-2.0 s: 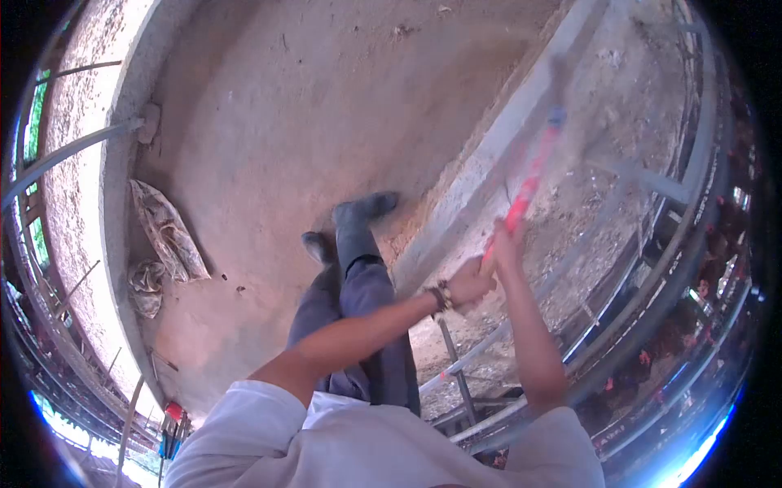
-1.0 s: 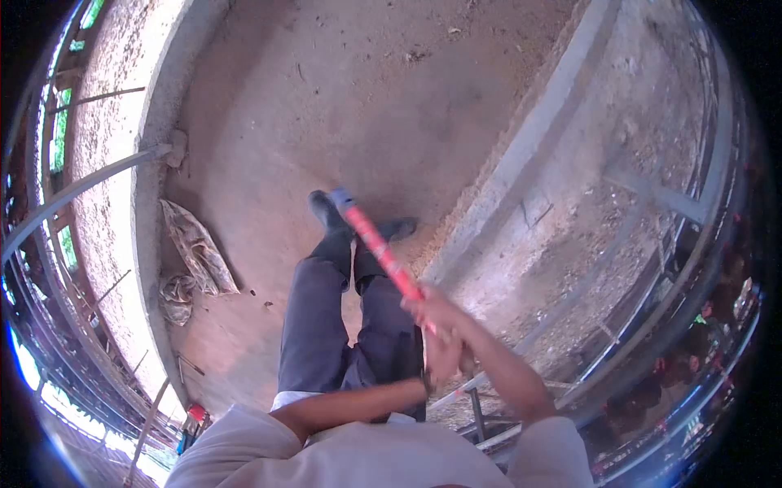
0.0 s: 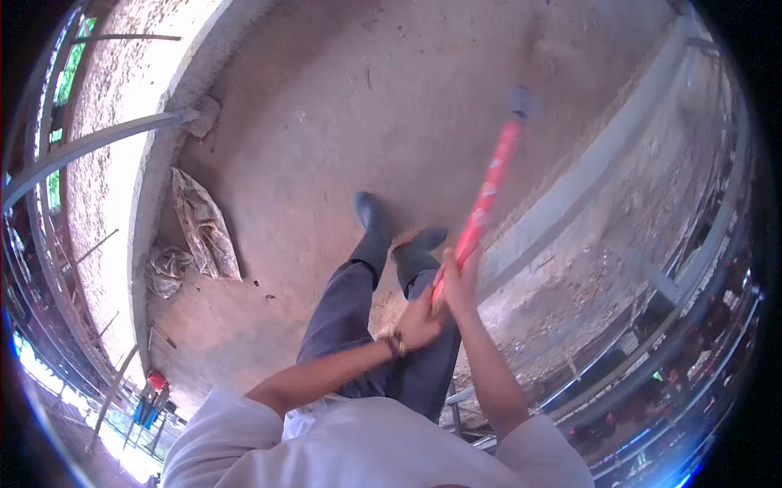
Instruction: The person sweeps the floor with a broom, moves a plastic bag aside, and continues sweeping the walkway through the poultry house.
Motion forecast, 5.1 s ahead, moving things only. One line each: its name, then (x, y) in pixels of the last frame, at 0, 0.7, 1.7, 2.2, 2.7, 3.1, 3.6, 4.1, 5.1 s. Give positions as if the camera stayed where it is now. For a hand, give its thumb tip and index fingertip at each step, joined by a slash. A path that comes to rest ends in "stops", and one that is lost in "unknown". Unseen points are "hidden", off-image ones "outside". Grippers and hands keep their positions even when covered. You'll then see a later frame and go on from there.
red-handled stick broom: (499, 168) (486, 90) (351, 114) (394, 6) (396, 20) (283, 24) outside outside outside
left hand: (444, 309)/(438, 283) (496, 251)/(486, 235) (443, 186)/(432, 180) (400, 165)/(397, 172) (416, 107)/(412, 110) (397, 88)/(371, 98) outside (491, 39)/(490, 42) (335, 17)/(339, 19)
right hand: (450, 251)/(459, 244) (475, 193)/(479, 183) (378, 164)/(383, 170) (378, 95)/(384, 101) (401, 62)/(400, 73) (303, 65)/(310, 68) outside (453, 21)/(455, 27) outside

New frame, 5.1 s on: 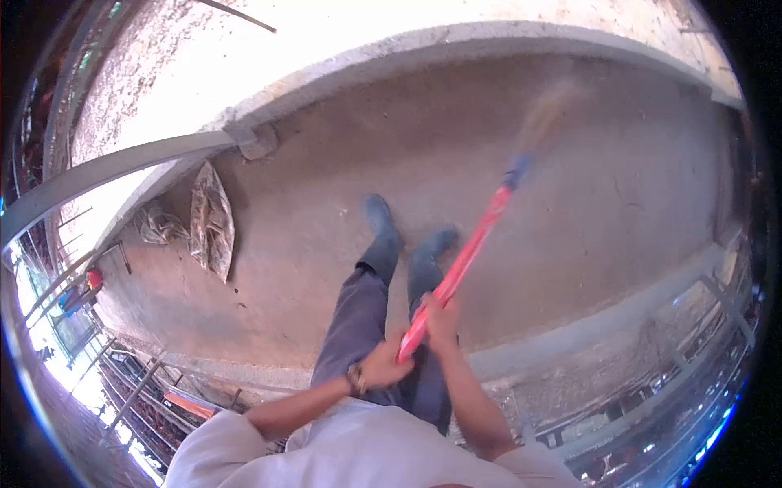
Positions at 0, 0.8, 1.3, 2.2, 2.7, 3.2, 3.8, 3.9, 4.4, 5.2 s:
red-handled stick broom: (491, 217) (379, 218) (631, 208) (565, 219) (664, 177) (658, 150) (669, 186) (688, 204) (660, 210) (695, 224)
left hand: (407, 363)/(411, 344) (419, 367)/(417, 357) (574, 279)/(573, 263) (598, 320)/(591, 308) (645, 244)/(637, 235) (646, 198)/(640, 196) (661, 237)/(658, 234) (664, 221)/(664, 215) (664, 264)/(663, 265) (685, 181)/(680, 180)
right hand: (426, 296)/(433, 295) (377, 308)/(379, 300) (574, 239)/(575, 238) (572, 281)/(564, 275) (636, 202)/(633, 202) (636, 165)/(635, 170) (657, 206)/(656, 206) (668, 204)/(667, 204) (658, 229)/(653, 233) (680, 190)/(676, 196)

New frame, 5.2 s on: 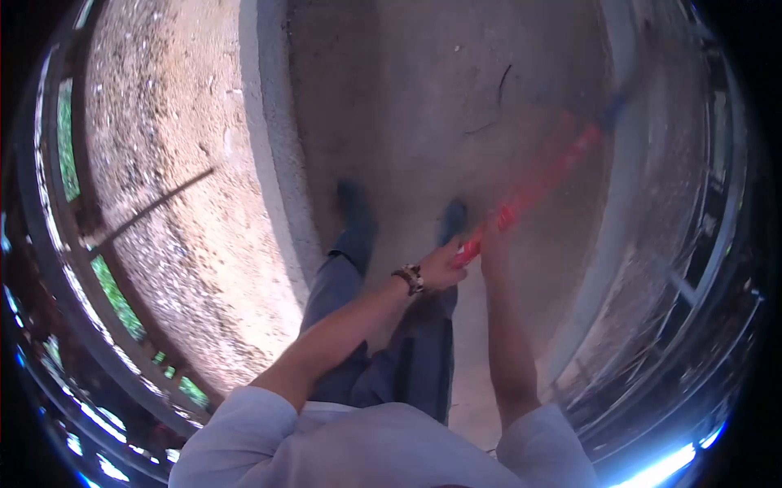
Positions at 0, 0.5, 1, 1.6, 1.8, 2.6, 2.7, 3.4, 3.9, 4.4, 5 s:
red-handled stick broom: (562, 165) (401, 296) (450, 335) (433, 220) (454, 338) (480, 360) (485, 318) (505, 352) (594, 196) (567, 270) (568, 371)
left hand: (465, 272)/(464, 262) (346, 355)/(340, 351) (346, 407)/(345, 401) (351, 355)/(348, 351) (357, 371)/(352, 365) (428, 372)/(428, 369) (443, 362)/(440, 361) (466, 362)/(465, 360) (523, 306)/(519, 314) (535, 318)/(532, 324) (542, 429)/(541, 429)
right hand: (487, 214)/(496, 210) (356, 301)/(359, 304) (378, 369)/(381, 365) (366, 318)/(379, 300) (394, 336)/(398, 333) (441, 343)/(440, 342) (447, 328)/(446, 326) (477, 341)/(476, 341) (563, 282)/(560, 268) (543, 292)/(543, 283) (551, 399)/(549, 396)

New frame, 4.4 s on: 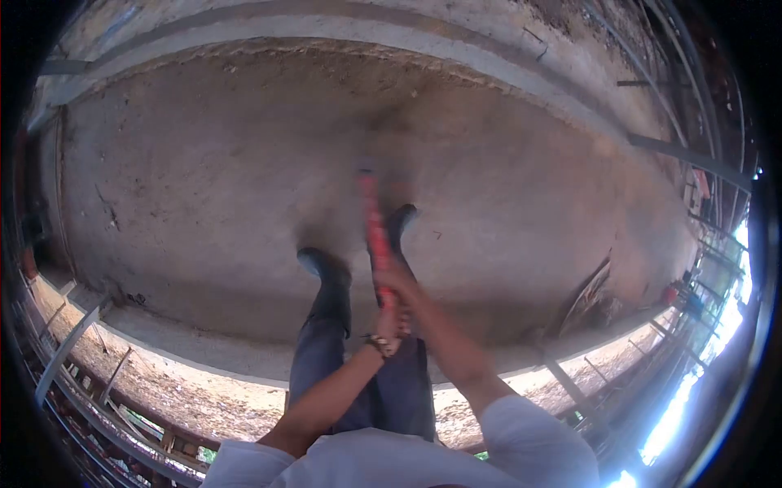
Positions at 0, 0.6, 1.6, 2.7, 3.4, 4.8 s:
red-handled stick broom: (373, 217) (552, 228) (551, 198) (338, 149) (299, 157) (165, 218)
left hand: (399, 302)/(404, 309) (567, 355)/(565, 357) (533, 272)/(532, 279) (377, 384)/(378, 389) (367, 388)/(375, 386) (282, 328)/(279, 329)
right hand: (376, 277)/(379, 259) (547, 309)/(546, 301) (523, 243)/(526, 244) (311, 292)/(328, 284) (286, 313)/(300, 296) (193, 299)/(207, 290)

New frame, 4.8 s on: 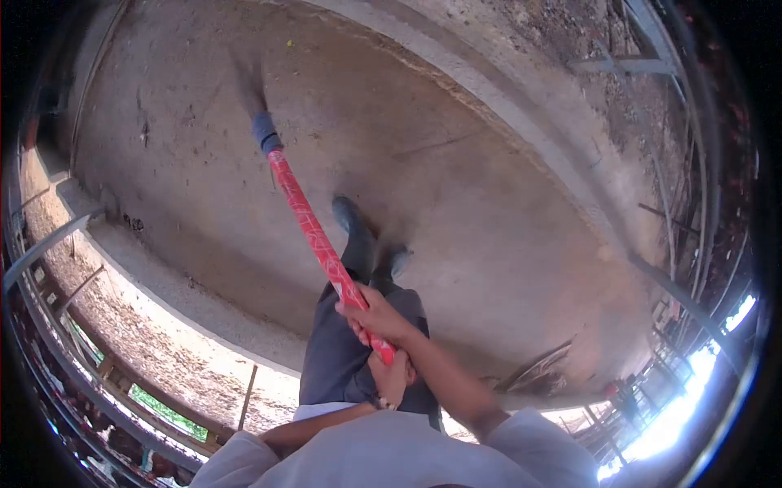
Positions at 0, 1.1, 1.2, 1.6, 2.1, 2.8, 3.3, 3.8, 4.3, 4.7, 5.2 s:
red-handled stick broom: (301, 207) (383, 324) (306, 305) (252, 308) (190, 259) (223, 207) (335, 251) (158, 135) (210, 73) (386, 71) (244, 24)
left hand: (403, 348)/(400, 348) (351, 388)/(343, 388) (321, 375)/(314, 379) (278, 407)/(274, 411) (263, 345)/(262, 350) (275, 302)/(271, 310) (256, 337)/(258, 338) (190, 258)/(193, 259) (228, 138)/(231, 144) (316, 150)/(331, 149) (154, 105)/(160, 105)
right hand: (339, 312)/(350, 304) (349, 349)/(352, 349) (306, 344)/(307, 342) (251, 374)/(258, 368) (226, 324)/(228, 311) (246, 276)/(247, 265) (310, 279)/(310, 282) (149, 199)/(158, 196) (212, 123)/(221, 116) (387, 134)/(395, 128) (252, 57)/(265, 48)

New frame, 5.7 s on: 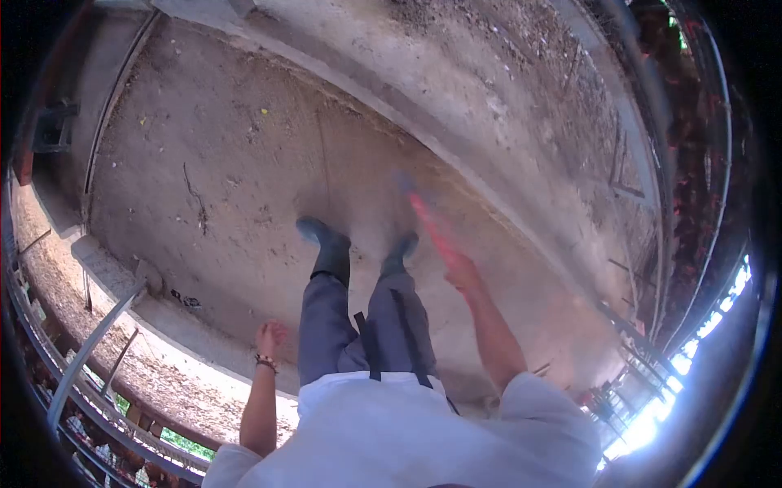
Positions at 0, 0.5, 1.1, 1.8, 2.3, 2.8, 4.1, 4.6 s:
red-handled stick broom: (430, 223) (496, 279) (465, 300) (432, 292) (308, 231) (369, 291) (357, 410) (246, 392)
left hand: (270, 321)/(274, 321) (264, 316)/(266, 318) (246, 327)/(249, 326) (239, 288)/(243, 288) (244, 278)/(248, 280) (295, 376)/(293, 373) (230, 399)/(233, 397) (242, 404)/(250, 404)
right hand: (455, 280)/(458, 269) (488, 316)/(492, 309) (471, 346)/(473, 335) (453, 360)/(456, 348) (366, 281)/(365, 271) (384, 332)/(386, 325) (338, 435)/(343, 435) (264, 430)/(265, 422)

